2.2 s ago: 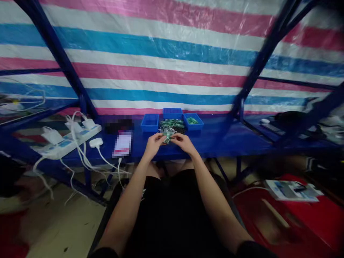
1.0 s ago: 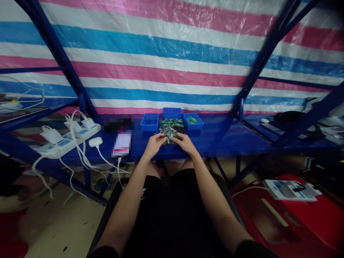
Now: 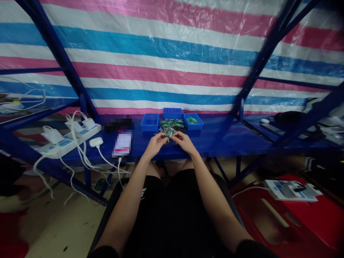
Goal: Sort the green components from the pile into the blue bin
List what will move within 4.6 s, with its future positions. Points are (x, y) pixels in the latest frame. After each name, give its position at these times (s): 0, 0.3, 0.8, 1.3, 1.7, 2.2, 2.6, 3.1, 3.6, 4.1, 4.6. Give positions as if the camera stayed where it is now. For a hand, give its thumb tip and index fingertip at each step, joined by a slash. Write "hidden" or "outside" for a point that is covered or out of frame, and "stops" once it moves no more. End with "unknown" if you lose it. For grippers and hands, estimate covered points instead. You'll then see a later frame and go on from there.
small green component packet: (169, 134) (171, 133) (170, 134) (190, 120) (191, 120) hidden hidden hidden hidden hidden hidden
left hand: (168, 139)/(168, 136) (168, 140)/(171, 135) (167, 138)/(168, 137) (168, 139)/(169, 138) (172, 151)/(175, 144) (168, 141)/(170, 141) (165, 139)/(165, 139) (165, 140)/(166, 138) (165, 140)/(166, 139) (170, 142)/(170, 139) (169, 141)/(170, 140)
right hand: (173, 138)/(173, 138) (173, 140)/(172, 137) (173, 138)/(172, 137) (193, 121)/(192, 122) (190, 122)/(192, 119) (185, 127)/(184, 124) (181, 131)/(181, 130) (180, 126)/(180, 125) (180, 123)/(179, 124) (182, 131)/(180, 132) (174, 139)/(173, 139)

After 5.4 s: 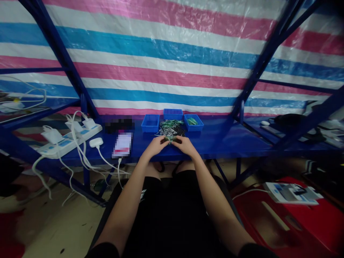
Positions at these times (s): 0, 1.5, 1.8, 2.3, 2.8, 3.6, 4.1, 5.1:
small green component packet: (170, 138) (171, 142) (170, 142) (171, 140) (171, 131) (191, 120) hidden hidden
small green component packet: hidden hidden hidden hidden hidden hidden (167, 124) (169, 131)
right hand: (173, 142)/(171, 141) (175, 143)/(170, 136) (172, 146)/(170, 140) (175, 141)/(174, 139) (172, 137)/(171, 134) (194, 117)/(195, 118) (169, 123)/(169, 122) (172, 137)/(172, 134)

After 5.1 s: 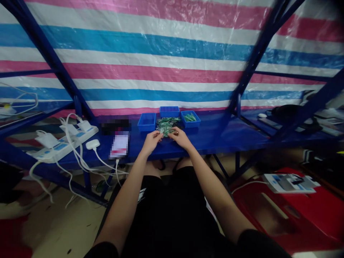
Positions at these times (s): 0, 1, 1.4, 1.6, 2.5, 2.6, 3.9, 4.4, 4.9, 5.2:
small green component packet: (166, 130) (166, 135) (165, 133) (166, 133) (166, 134) (166, 135) (166, 132) (167, 125) (187, 112) hidden
left hand: (164, 135)/(164, 136) (170, 142)/(169, 135) (165, 137)/(163, 130) (165, 136)/(165, 134) (167, 136)/(165, 138) (167, 136)/(165, 138) (162, 133)/(164, 131) (169, 133)/(171, 130) (162, 135)/(163, 133) (163, 139)/(166, 137)
right hand: (169, 136)/(169, 132) (170, 139)/(168, 127) (170, 136)/(169, 134) (170, 136)/(170, 136) (170, 134)/(170, 134) (169, 135)/(168, 134) (173, 131)/(169, 132) (167, 132)/(167, 127) (188, 110)/(189, 110) (176, 114)/(174, 113)

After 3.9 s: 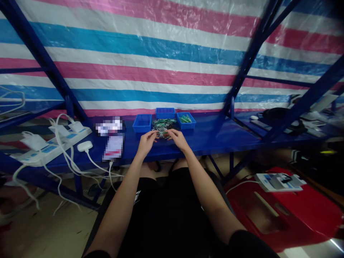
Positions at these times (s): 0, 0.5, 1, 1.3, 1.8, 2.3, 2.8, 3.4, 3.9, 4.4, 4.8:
small green component packet: (162, 133) (162, 126) (182, 113) hidden hidden hidden hidden hidden hidden hidden hidden
small green component packet: hidden hidden hidden hidden (160, 119) (162, 119) (164, 133) stops
left hand: (157, 134)/(159, 132) (165, 133)/(166, 131) (157, 136)/(159, 134) (159, 139)/(161, 138) (159, 140)/(162, 138) (154, 135)/(156, 132) (160, 137)/(160, 135) (162, 137)/(166, 136) (162, 138)/(165, 135) (162, 139)/(163, 134) (159, 137)/(159, 139)
right hand: (169, 132)/(164, 133) (163, 133)/(163, 128) (183, 112)/(184, 112) (171, 115)/(170, 114) (164, 117)/(163, 119) (167, 118)/(165, 116) (168, 135)/(167, 134) (167, 133)/(166, 141) (166, 135)/(167, 140) stops

